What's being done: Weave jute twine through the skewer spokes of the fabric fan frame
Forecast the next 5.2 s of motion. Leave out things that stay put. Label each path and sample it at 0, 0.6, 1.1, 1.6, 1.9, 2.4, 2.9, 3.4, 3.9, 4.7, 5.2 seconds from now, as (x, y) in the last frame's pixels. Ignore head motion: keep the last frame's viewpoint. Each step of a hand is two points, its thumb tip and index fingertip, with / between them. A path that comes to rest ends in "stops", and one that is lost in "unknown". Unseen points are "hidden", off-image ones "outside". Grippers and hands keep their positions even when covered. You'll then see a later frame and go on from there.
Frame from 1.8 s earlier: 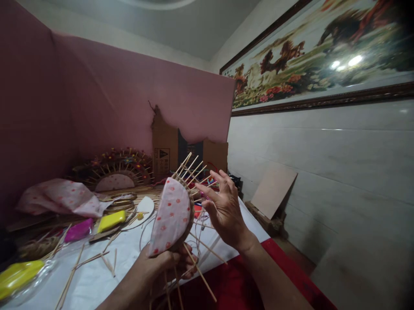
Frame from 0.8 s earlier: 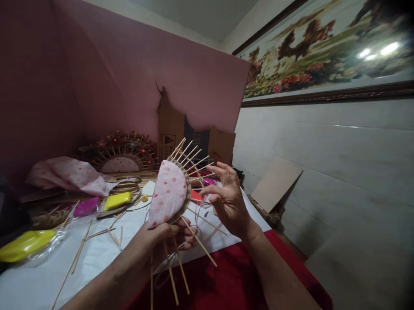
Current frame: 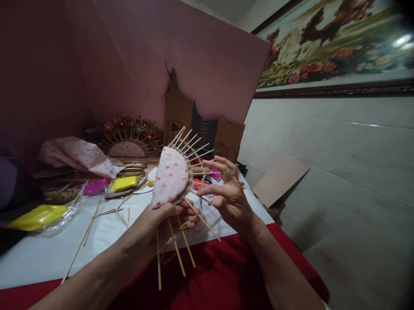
pink dotted fabric fan frame with skewer spokes: (174, 178) (169, 178) (159, 174) (151, 171) (144, 171) (135, 167) (124, 163) (129, 163) (144, 172) (146, 168) (188, 177)
strand of jute twine: (198, 205) (197, 204) (198, 207) (197, 208) (192, 216) (170, 214) (169, 215) (168, 214) (180, 203) (178, 212) (169, 210)
left hand: (187, 210)/(192, 206) (182, 207)/(188, 200) (175, 201)/(180, 195) (171, 196)/(176, 191) (167, 194)/(171, 187) (162, 187)/(168, 182) (154, 183)/(157, 177) (155, 185)/(158, 178) (176, 190)/(175, 188) (137, 169)/(138, 162) (179, 179)/(185, 180)
right hand: (215, 206)/(198, 198) (215, 202)/(198, 195) (214, 202)/(212, 214) (233, 184)/(222, 207) (229, 179)/(215, 207) (181, 229)/(170, 214) (174, 244)/(175, 246) (173, 235)/(172, 237) (195, 186)/(176, 187) (228, 162)/(209, 171) (198, 178)/(179, 186)

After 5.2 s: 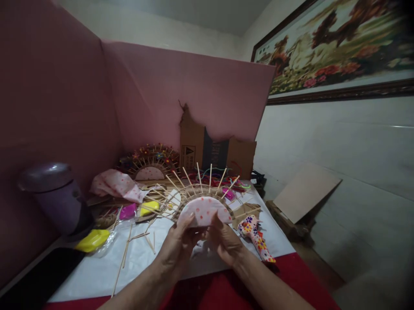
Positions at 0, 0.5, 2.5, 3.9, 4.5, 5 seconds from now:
pink dotted fabric fan frame with skewer spokes: (204, 209) (208, 210) (201, 231) (201, 233) stops
strand of jute twine: (189, 240) (181, 238) (166, 243) (170, 248) (171, 246) (173, 244)
left hand: (197, 213)/(202, 211) (184, 202)/(185, 201) (168, 210)/(170, 201) (203, 191)/(204, 192) (215, 192)/(216, 193) (217, 185)/(220, 182)
right hand: (213, 212)/(197, 216) (213, 204)/(210, 209) (203, 224)/(199, 229) (200, 231)/(198, 224) (199, 233)/(202, 217) (198, 232)/(200, 222)

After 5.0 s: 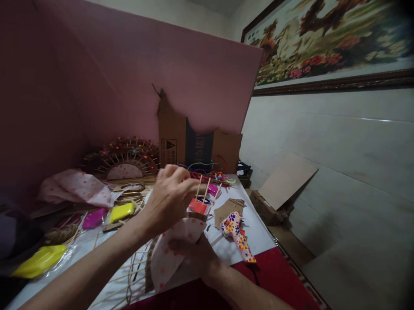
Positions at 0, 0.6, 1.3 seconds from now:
pink dotted fabric fan frame with skewer spokes: (173, 246) (187, 226) (183, 232)
strand of jute twine: (132, 270) (146, 237) (138, 268)
left hand: (193, 187)/(198, 184) (155, 207)/(156, 209) (171, 203)/(171, 200)
right hand: (171, 244)/(175, 230) (187, 224)/(190, 226) (182, 229)/(183, 225)

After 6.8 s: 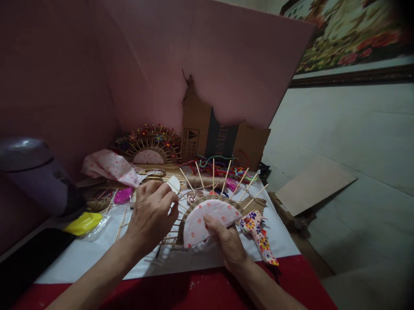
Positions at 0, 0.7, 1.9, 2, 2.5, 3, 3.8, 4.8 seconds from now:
pink dotted fabric fan frame with skewer spokes: (208, 219) (207, 219) (205, 219) (205, 219) (209, 217) (225, 205) (215, 212) (216, 210)
strand of jute twine: (180, 200) (178, 199) (177, 201) (178, 199) (170, 220) (178, 216) (175, 221) (176, 219)
left hand: (175, 201)/(176, 203) (173, 205)/(174, 202) (170, 204)/(172, 200) (175, 201)/(178, 196) (186, 179)/(190, 177) (172, 210)/(169, 220) (171, 223)/(167, 227) (171, 222)/(171, 221)
right hand: (207, 216)/(209, 219) (207, 215)/(209, 216) (205, 217)/(205, 219) (205, 217)/(205, 217) (209, 214)/(209, 211) (221, 207)/(227, 204) (216, 209)/(218, 209) (216, 211)/(221, 203)

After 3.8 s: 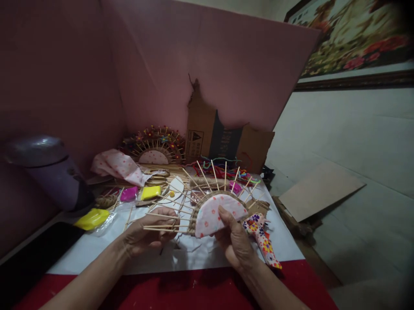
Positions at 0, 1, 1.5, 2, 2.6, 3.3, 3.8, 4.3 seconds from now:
left hand: (175, 221)/(171, 225) (176, 219)/(176, 219) (173, 219)/(176, 213) unknown
right hand: (220, 209)/(221, 209) (219, 210)/(224, 204) (221, 208)/(224, 203) (221, 208)/(224, 203) (223, 206)/(226, 201) (222, 207)/(224, 205) (218, 209)/(220, 205) (219, 210)/(220, 209)

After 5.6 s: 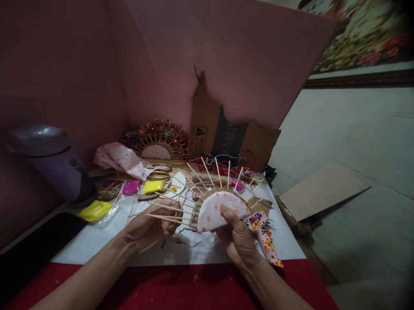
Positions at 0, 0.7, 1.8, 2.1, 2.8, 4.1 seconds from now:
strand of jute twine: (182, 214) (179, 217) (188, 204) (181, 212) (184, 208) (180, 206)
left hand: (177, 211)/(178, 210) (180, 201)/(181, 203) (185, 189)/(185, 192) (181, 191)/(181, 193) (180, 203)/(180, 207) (177, 206)/(178, 209)
right hand: (221, 207)/(224, 205) (226, 202)/(229, 200) (222, 204)/(226, 202) (224, 203)/(227, 202) (223, 204)/(226, 203) (224, 205)/(229, 198)

